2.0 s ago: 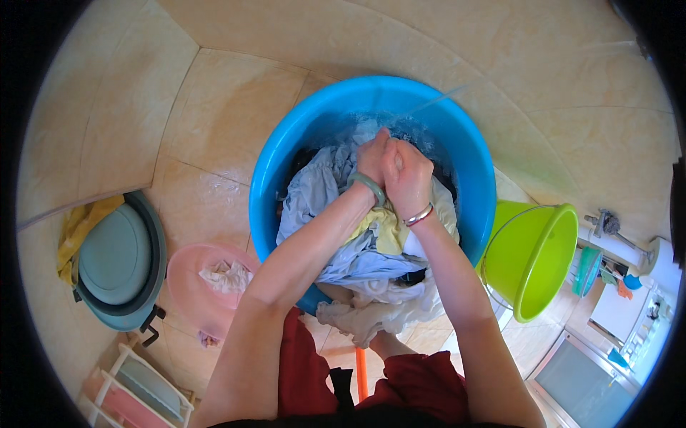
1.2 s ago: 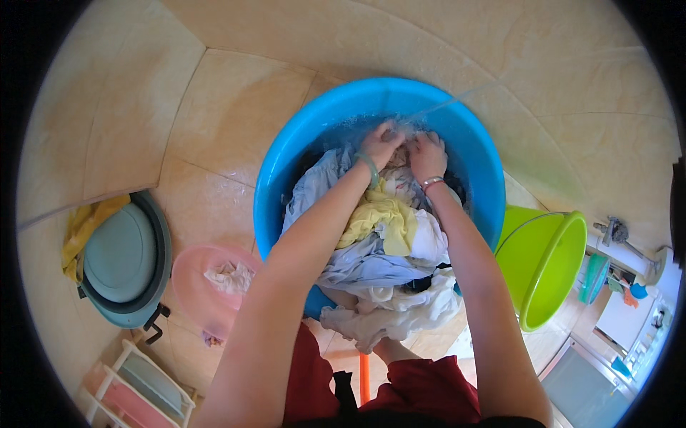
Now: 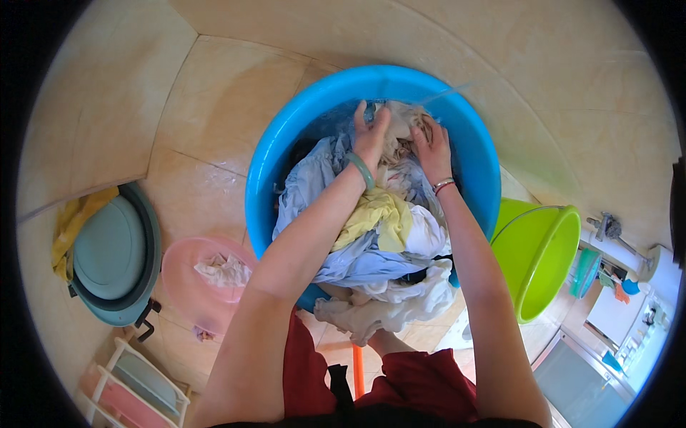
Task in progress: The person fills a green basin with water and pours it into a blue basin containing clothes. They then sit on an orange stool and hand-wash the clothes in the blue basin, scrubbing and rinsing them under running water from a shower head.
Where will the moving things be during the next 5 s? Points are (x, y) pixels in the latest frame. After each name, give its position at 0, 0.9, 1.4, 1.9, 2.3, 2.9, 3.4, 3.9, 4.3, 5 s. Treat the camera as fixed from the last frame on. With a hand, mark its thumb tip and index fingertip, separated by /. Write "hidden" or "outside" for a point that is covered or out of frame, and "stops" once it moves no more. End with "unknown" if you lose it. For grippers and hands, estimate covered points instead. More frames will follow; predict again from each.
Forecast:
small beige garment: (400, 128) (408, 146) (392, 162) (390, 133) (391, 144) (403, 150) (404, 128) (398, 135) (439, 151) (449, 162)
left hand: (386, 114)/(381, 105) (404, 124)/(413, 127) (388, 122)/(397, 139) (385, 127)/(381, 114) (394, 116)/(401, 121) (399, 119)/(404, 144) (394, 112)/(392, 108) (395, 130)/(390, 117) (415, 118)/(431, 126) (475, 170)/(480, 170)
right hand: (417, 130)/(422, 125) (368, 169)/(374, 165) (397, 134)/(401, 141) (406, 139)/(411, 131) (389, 160)/(393, 153) (383, 160)/(392, 162) (420, 119)/(421, 126) (411, 135)/(411, 131) (462, 152)/(462, 139) (495, 182)/(459, 151)

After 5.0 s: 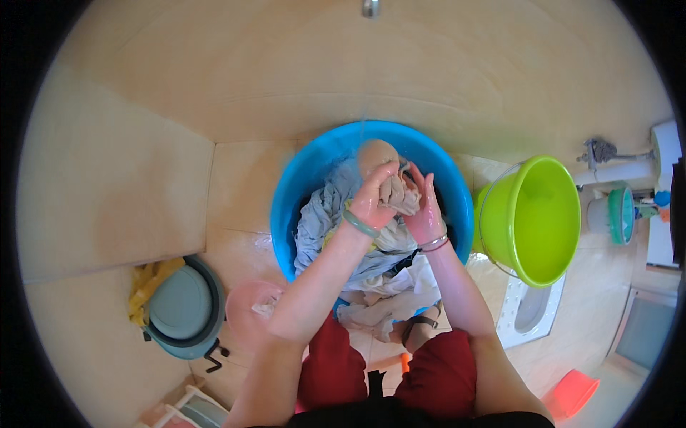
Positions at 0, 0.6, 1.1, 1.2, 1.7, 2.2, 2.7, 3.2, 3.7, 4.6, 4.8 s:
small beige garment: (387, 174) (398, 196) (412, 208) (412, 209) (403, 208) (394, 198) (403, 197) (525, 220) (527, 241) hidden hidden
white garment: (391, 284) (391, 284) (391, 284) (391, 284) (391, 284) (391, 284) (391, 284) (391, 284) (391, 284) (412, 272) (402, 270)
left hand: (396, 172)/(403, 169) (416, 206)/(416, 207) (424, 226)/(417, 230) (426, 228)/(416, 231) (412, 228)/(410, 215) (408, 217)/(409, 205) (384, 178)/(402, 167) (532, 191)/(539, 198) (544, 206)/(529, 201) (420, 262)/(413, 247) (405, 272)/(398, 262)
right hand: (435, 173)/(406, 164) (424, 168)/(391, 163) (417, 181)/(400, 167) (415, 175)/(398, 174) (412, 164)/(402, 192) (416, 162)/(393, 168) (428, 187)/(416, 170) (545, 219)/(535, 206) (551, 238)/(540, 233) (441, 272)/(446, 256) (422, 282)/(434, 249)

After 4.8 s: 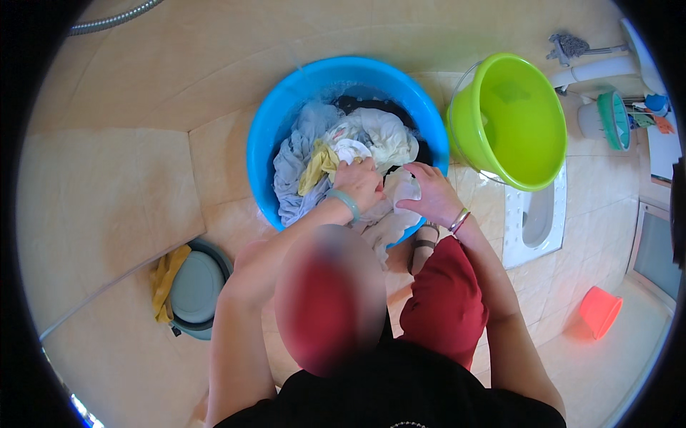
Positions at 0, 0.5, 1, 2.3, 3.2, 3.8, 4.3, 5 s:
white garment: (383, 196) (379, 181) (355, 107) (347, 116) (353, 112) (337, 115) (323, 129) (345, 126)
left hand: (383, 196)/(374, 188) (365, 168)/(360, 170) (228, 58)/(253, 57) (333, 128)/(325, 106) (330, 117)/(330, 121) (307, 123)/(301, 118) (296, 115)/(311, 100) (315, 121)/(308, 117)
right hand: (403, 202)/(407, 167) (394, 221)/(396, 165) (404, 178)/(395, 158) (354, 118)/(353, 86) (347, 113)/(359, 113) (339, 106)/(340, 103) (300, 185)/(279, 171) (349, 98)/(357, 88)

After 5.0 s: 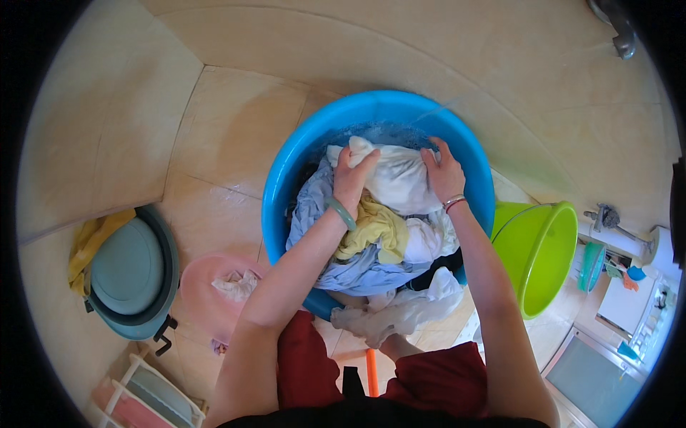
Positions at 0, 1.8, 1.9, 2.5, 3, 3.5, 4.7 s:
left hand: (382, 157)/(369, 143) (398, 160)/(396, 166) (398, 159)/(395, 164) (389, 171)/(374, 140) (395, 148)/(374, 137) (404, 143)/(414, 142) (385, 171)/(369, 144)
right hand: (424, 154)/(433, 146) (400, 172)/(404, 171) (408, 167)/(409, 167) (396, 162)/(416, 154) (411, 156)/(414, 153) (354, 226)/(351, 214) (399, 165)/(415, 160)

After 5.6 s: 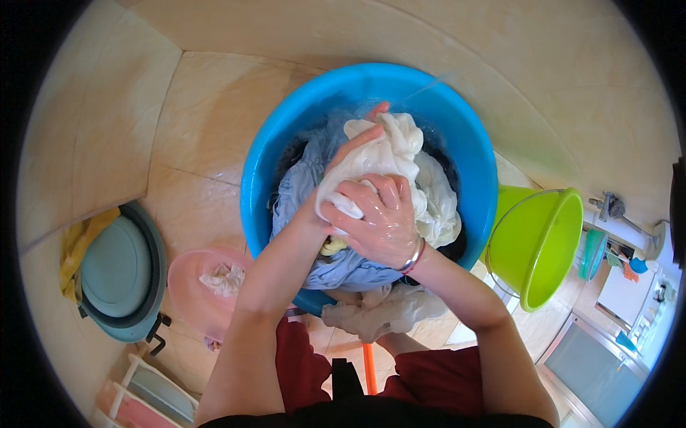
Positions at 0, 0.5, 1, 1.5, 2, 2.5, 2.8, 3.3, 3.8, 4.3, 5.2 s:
white garment: (377, 160) (375, 158) (390, 155) (382, 149) (377, 144) (396, 164) (384, 165) (402, 165) (423, 190) (406, 216) (469, 159)
left hand: (369, 121)/(390, 110) (373, 119)/(388, 131) (377, 126)/(373, 129) (365, 142)/(355, 135) (364, 106)/(376, 107) (398, 119)/(411, 130) (384, 125)/(392, 140) (379, 130)/(387, 123) (375, 193)/(368, 147) (328, 247)/(335, 239) (402, 157)/(424, 119)
right hand: (340, 223)/(330, 211) (360, 181)/(368, 172) (424, 135)/(425, 126) (394, 141)/(403, 137) (379, 172)/(379, 156) (341, 205)/(359, 193) (377, 169)/(387, 170) (448, 160)/(458, 149) (478, 196)/(483, 186) (451, 257)/(460, 253) (510, 175)/(526, 156)

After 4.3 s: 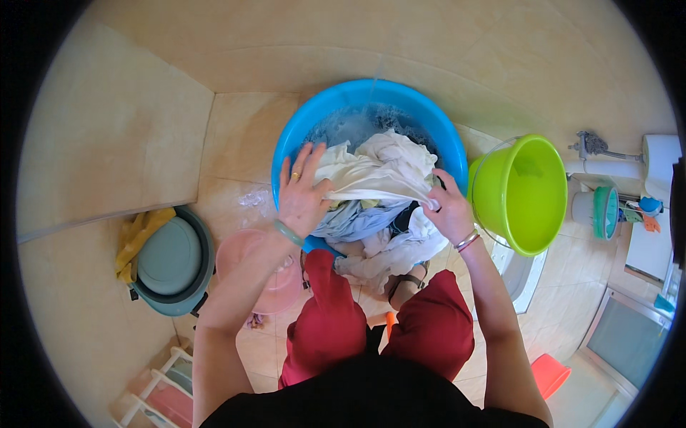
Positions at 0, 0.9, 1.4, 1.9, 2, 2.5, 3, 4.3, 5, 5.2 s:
white garment: (379, 171) (405, 122) (373, 128) (376, 141) (374, 139) (378, 141) (372, 135) (382, 131) (382, 135) (385, 136)
left hand: (329, 197)/(331, 188) (363, 131)/(374, 107) (364, 154)/(372, 133) (365, 136)/(359, 122) (364, 131)/(358, 118) (367, 130)/(363, 121) (359, 138)/(364, 129) (366, 142)/(379, 121) (365, 140)/(358, 132) (364, 136)/(362, 131)
right hand: (428, 204)/(433, 198) (437, 123)/(446, 108) (377, 149)/(374, 127) (383, 149)/(385, 139) (383, 141)/(385, 129) (381, 139)/(387, 126) (384, 136)/(385, 124) (385, 144)/(381, 124) (376, 153)/(382, 126) (378, 151)/(383, 129)

